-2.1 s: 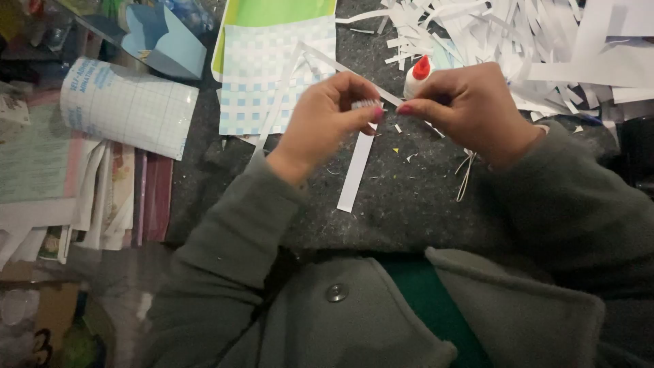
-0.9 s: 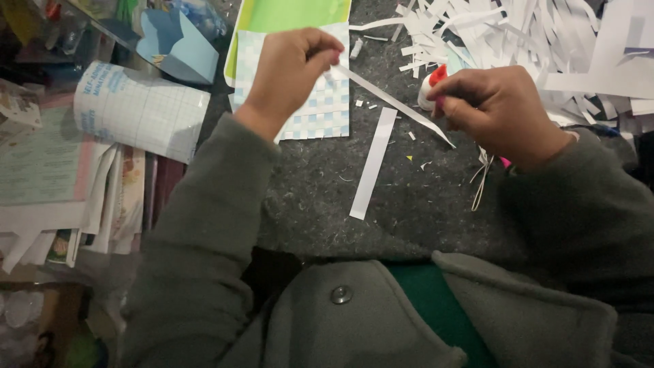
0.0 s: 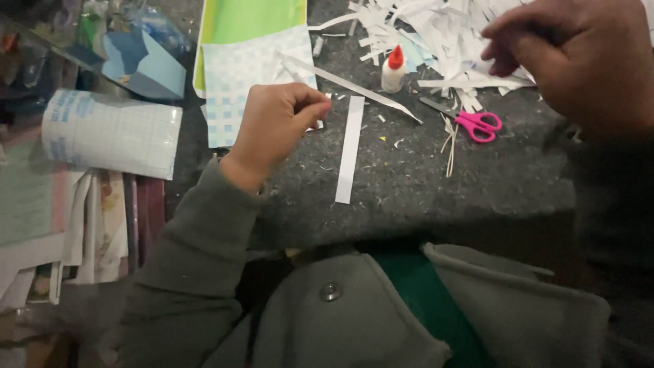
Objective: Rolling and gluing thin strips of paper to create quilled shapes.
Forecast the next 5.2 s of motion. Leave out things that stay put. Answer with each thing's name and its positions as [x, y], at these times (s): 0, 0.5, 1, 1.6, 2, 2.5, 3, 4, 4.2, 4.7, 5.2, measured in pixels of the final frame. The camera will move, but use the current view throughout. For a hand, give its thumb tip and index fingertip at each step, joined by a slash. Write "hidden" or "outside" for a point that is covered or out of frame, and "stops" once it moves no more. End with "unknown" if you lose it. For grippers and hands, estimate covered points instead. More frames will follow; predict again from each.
long V-shaped white paper strip: [288, 58] [288, 58] [288, 58] [288, 58] [288, 58] [278, 35] [317, 47] [321, 60] [324, 63] stops
left hand: [326, 105]/[329, 102] [274, 54]/[275, 52] [335, 151]/[337, 145] [302, 129]/[303, 117] [287, 61]/[262, 59] [280, 36]/[276, 37] [334, 66]/[333, 67] [337, 72]/[347, 86] [343, 74]/[346, 92] [346, 76]/[356, 90] [345, 77]/[350, 81]
right hand: [507, 29]/[493, 34] [509, 73]/[499, 73] [441, 135]/[429, 126] [440, 124]/[443, 106] [440, 85]/[461, 82] [419, 77]/[431, 35] [360, 90]/[351, 50] [367, 83]/[361, 84] [365, 84]/[355, 79] [366, 79]/[357, 74] [368, 80]/[363, 78]

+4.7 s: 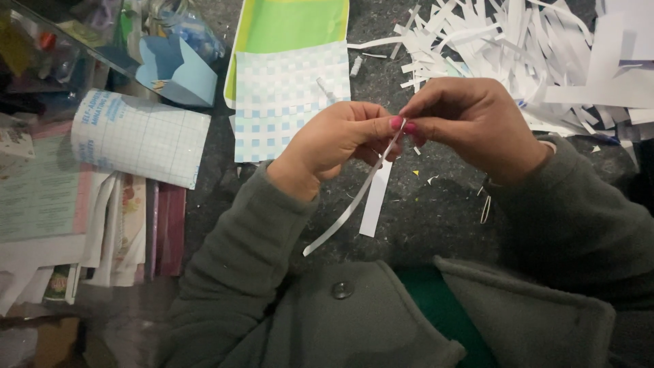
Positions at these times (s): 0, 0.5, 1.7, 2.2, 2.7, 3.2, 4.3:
right hand: [415, 125]/[406, 119] [415, 123]/[408, 120] [415, 120]/[408, 120] [411, 122]/[406, 118] [414, 116]/[411, 116] [405, 136]/[407, 119] [417, 127]/[410, 120]

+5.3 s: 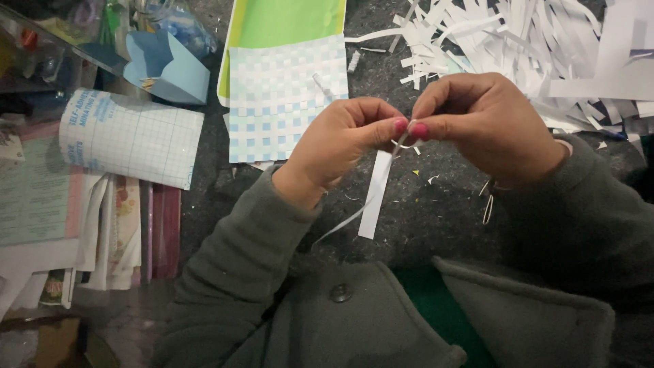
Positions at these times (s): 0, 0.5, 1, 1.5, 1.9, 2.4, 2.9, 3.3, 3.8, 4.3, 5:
long V-shaped white paper strip: [408, 129] [408, 118] [409, 115] [404, 117] [400, 113] [405, 116] [407, 119] [407, 138] [411, 132] [409, 125] [407, 122]
left hand: [400, 125]/[406, 129] [400, 122]/[408, 126] [397, 121]/[407, 121] [392, 120]/[406, 115] [384, 112]/[398, 109] [389, 114]/[402, 115] [391, 119]/[403, 120] [395, 129]/[405, 137] [397, 130]/[412, 139] [404, 140]/[412, 136] [397, 131]/[413, 126]
right hand: [423, 126]/[418, 120] [425, 119]/[417, 115] [426, 113]/[422, 113] [409, 130]/[417, 113] [416, 126]/[415, 103] [422, 125]/[416, 109] [421, 127]/[414, 112] [423, 139]/[410, 130] [425, 132]/[418, 128] [429, 130]/[417, 126] [412, 139]/[420, 117]

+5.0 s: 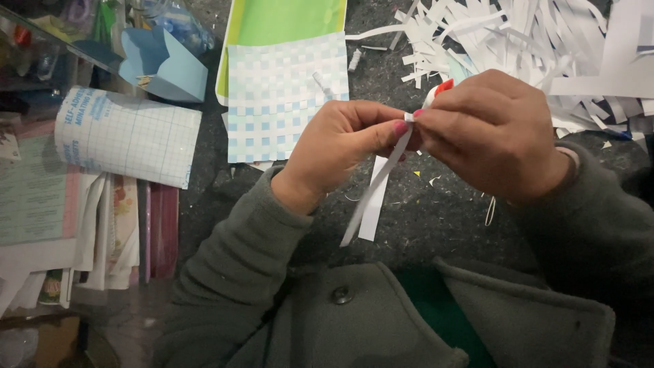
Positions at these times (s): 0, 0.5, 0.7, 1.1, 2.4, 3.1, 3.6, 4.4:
long V-shaped white paper strip: [409, 122] [404, 120] [405, 123] [413, 145] [405, 122] [404, 122] [412, 150] [412, 131]
left hand: [398, 131]/[414, 125] [390, 120]/[405, 119] [393, 122]/[405, 124] [403, 137]/[414, 150] [392, 128]/[413, 127] [389, 121]/[402, 119] [400, 142]/[404, 149] [403, 145]/[417, 139]
right hand: [414, 139]/[421, 116] [426, 130]/[425, 108] [426, 133]/[415, 120] [428, 145]/[411, 134] [410, 137]/[414, 118] [420, 131]/[414, 117] [427, 149]/[410, 139] [425, 133]/[426, 126]

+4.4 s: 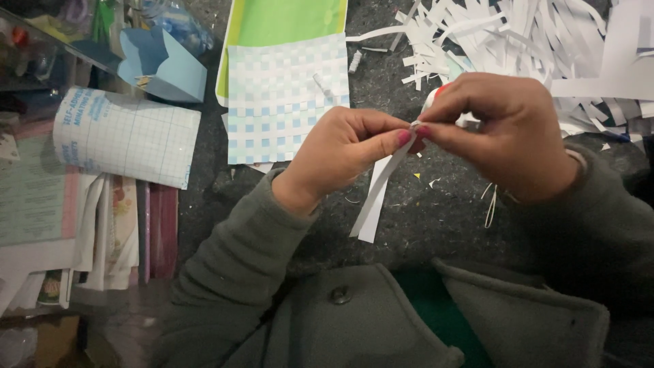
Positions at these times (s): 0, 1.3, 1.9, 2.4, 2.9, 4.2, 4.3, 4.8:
long V-shaped white paper strip: [414, 130] [409, 127] [418, 146] [414, 125] [405, 122] [417, 129] [416, 129] [403, 121]
left hand: [404, 143]/[418, 138] [396, 127]/[412, 131] [407, 138]/[416, 158] [405, 133]/[419, 134] [397, 124]/[414, 119] [406, 140]/[416, 135] [405, 140]/[416, 134] [392, 121]/[407, 121]
right hand: [426, 132]/[428, 124] [430, 136]/[420, 121] [428, 145]/[419, 140] [422, 126]/[424, 119] [410, 141]/[408, 119] [432, 130]/[426, 123] [429, 132]/[424, 124] [416, 138]/[410, 122]

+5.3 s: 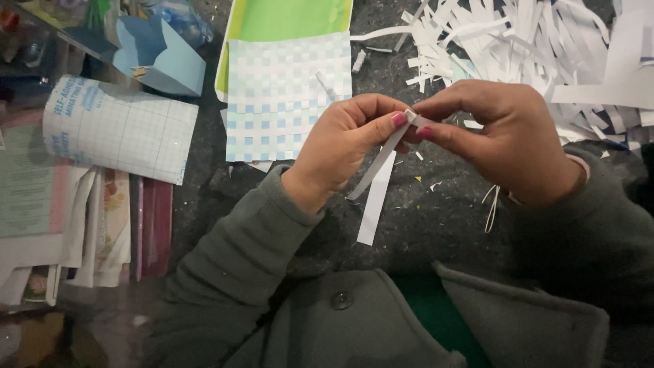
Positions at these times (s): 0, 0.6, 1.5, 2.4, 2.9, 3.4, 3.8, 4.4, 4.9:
long V-shaped white paper strip: [410, 119] [421, 136] [414, 123] [411, 118] [413, 133] [417, 143] [416, 132] [419, 124] [417, 123]
left hand: [395, 117]/[410, 116] [408, 131]/[417, 137] [406, 134]/[415, 134] [399, 119]/[415, 119] [402, 131]/[420, 134] [410, 142]/[423, 147] [408, 138]/[423, 137] [405, 130]/[416, 128] [404, 130]/[415, 122]
right hand: [427, 135]/[421, 115] [430, 139]/[421, 130] [424, 131]/[423, 119] [431, 129]/[425, 116] [432, 143]/[427, 127] [426, 147]/[425, 135] [428, 138]/[423, 126] [434, 132]/[433, 124] [427, 135]/[435, 122]

